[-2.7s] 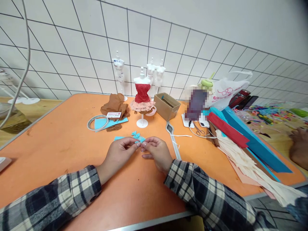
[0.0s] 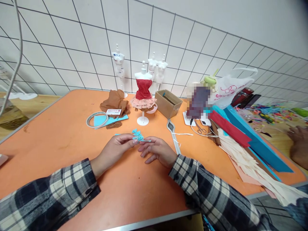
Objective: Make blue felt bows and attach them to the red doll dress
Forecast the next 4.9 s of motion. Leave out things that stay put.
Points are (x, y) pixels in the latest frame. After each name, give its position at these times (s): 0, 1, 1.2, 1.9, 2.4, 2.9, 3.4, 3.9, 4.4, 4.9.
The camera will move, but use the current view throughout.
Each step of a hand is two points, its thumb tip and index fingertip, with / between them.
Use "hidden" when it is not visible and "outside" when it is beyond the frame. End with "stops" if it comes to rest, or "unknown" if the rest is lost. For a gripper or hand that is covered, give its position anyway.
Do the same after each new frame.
small blue felt bow: (140, 139) (140, 155) (141, 154) (143, 148) (142, 147) (142, 148) (141, 149) (142, 147) (141, 149) (141, 141)
left hand: (140, 141)/(140, 143) (137, 154)/(142, 156) (134, 153)/(142, 154) (136, 151)/(144, 146) (141, 146)/(140, 150) (142, 148)/(140, 152) (143, 148)/(141, 153) (142, 147)/(141, 151) (143, 149)/(143, 153) (140, 143)/(140, 145)
right hand: (144, 148)/(142, 143) (143, 148)/(141, 147) (144, 145)/(143, 143) (141, 151)/(145, 151) (140, 150)/(146, 148) (143, 147)/(145, 145) (141, 149)/(144, 147) (144, 149)/(141, 144) (145, 149)/(142, 150) (150, 146)/(146, 138)

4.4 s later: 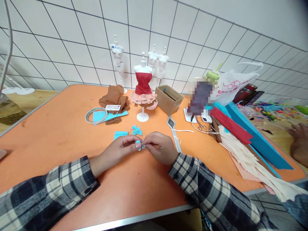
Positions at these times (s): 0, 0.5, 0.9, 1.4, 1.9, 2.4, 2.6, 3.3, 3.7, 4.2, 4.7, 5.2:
small blue felt bow: (140, 145) (140, 137) (141, 139) (141, 139) (142, 140) (143, 140) (143, 141) (141, 142) (141, 143) (142, 144) (142, 143) (142, 140)
left hand: (142, 145)/(142, 149) (140, 138)/(140, 141) (140, 139)/(141, 141) (141, 139)/(142, 141) (142, 139)/(140, 147) (138, 143)/(142, 140) (139, 144)/(143, 139) (143, 144)/(143, 148) (143, 144)/(143, 140) (141, 143)/(141, 143) (141, 142)/(141, 143) (143, 146)/(142, 138)
right hand: (144, 145)/(141, 146) (149, 142)/(145, 134) (142, 141)/(144, 143) (141, 141)/(144, 143) (143, 143)/(144, 139) (143, 141)/(146, 137) (143, 141)/(146, 136) (145, 142)/(146, 144) (144, 144)/(147, 145) (142, 143)/(144, 143) (141, 145)/(145, 144) (142, 142)/(145, 141)

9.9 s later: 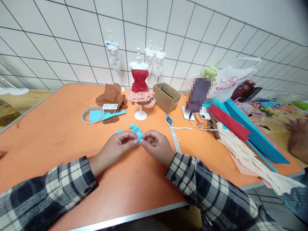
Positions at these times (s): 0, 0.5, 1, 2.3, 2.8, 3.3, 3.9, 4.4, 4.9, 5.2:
small blue felt bow: (140, 137) (140, 141) (139, 139) (136, 137) (137, 136) (136, 133) (137, 133) (133, 130) (137, 135) (138, 135)
left hand: (140, 141)/(138, 143) (141, 141)/(139, 145) (141, 140)/(139, 144) (135, 137)/(139, 138) (135, 136)/(137, 138) (135, 134)/(136, 136) (136, 134)/(137, 136) (134, 132)/(133, 133) (138, 137)/(137, 139) (137, 137)/(136, 138)
right hand: (142, 142)/(142, 141) (143, 141)/(143, 141) (142, 141)/(143, 141) (142, 144)/(144, 139) (142, 144)/(145, 139) (141, 141)/(144, 141) (142, 144)/(139, 136) (145, 139)/(143, 135) (140, 144)/(142, 139) (141, 143)/(141, 141)

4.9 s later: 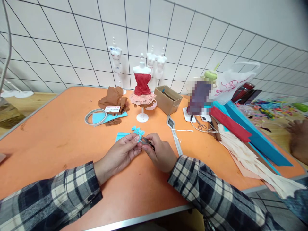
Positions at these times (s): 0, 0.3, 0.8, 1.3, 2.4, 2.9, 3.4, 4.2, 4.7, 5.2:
small blue felt bow: (140, 137) (141, 136) (140, 137) (140, 137) (141, 137) (140, 137) (142, 139) (141, 137) (140, 139) (136, 142)
black thread snips: (148, 143) (149, 143) (149, 144) (147, 143) hidden hidden hidden hidden (156, 140) (156, 140)
left hand: (141, 138)/(140, 140) (140, 138)/(139, 140) (140, 139)/(139, 140) (140, 139)/(139, 140) (141, 139)/(141, 143) (139, 138)/(139, 140) (142, 141)/(141, 145) (141, 137)/(139, 139) (121, 123)/(122, 117) (127, 130)/(130, 130)
right hand: (143, 146)/(144, 141) (144, 145)/(144, 143) (143, 146)/(144, 144) (142, 145)/(144, 145) (145, 139)/(142, 140) (141, 140)/(142, 141) (145, 142)/(145, 143) (142, 141)/(143, 138) (144, 143)/(141, 135) (181, 125)/(177, 125)

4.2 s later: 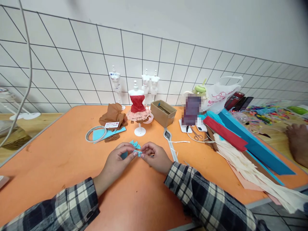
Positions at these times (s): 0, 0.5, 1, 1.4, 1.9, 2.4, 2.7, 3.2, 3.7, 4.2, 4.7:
small blue felt bow: (139, 153) (138, 154) (134, 158) stops
short white tie strip: (174, 151) (174, 151) (174, 151) (174, 151) (174, 151) (174, 151) (149, 156) (142, 156) (142, 162) (140, 174) (156, 148)
left hand: (138, 153)/(137, 155) (120, 140)/(121, 134) (125, 147)/(128, 146) (129, 149)/(132, 149) (131, 150)/(134, 151) (132, 150)/(135, 151) (139, 163)/(143, 152) (138, 156)/(139, 159) (142, 159)/(141, 165) (133, 151)/(134, 155) (135, 153)/(139, 148)
right hand: (140, 156)/(141, 153) (142, 158)/(139, 150) (177, 137)/(175, 138) (178, 152)/(178, 152) (173, 144)/(175, 146) (174, 152)/(176, 153) (156, 152)/(156, 157) (149, 155)/(145, 155) (142, 161)/(143, 160) (141, 168)/(142, 172) (157, 148)/(156, 140)

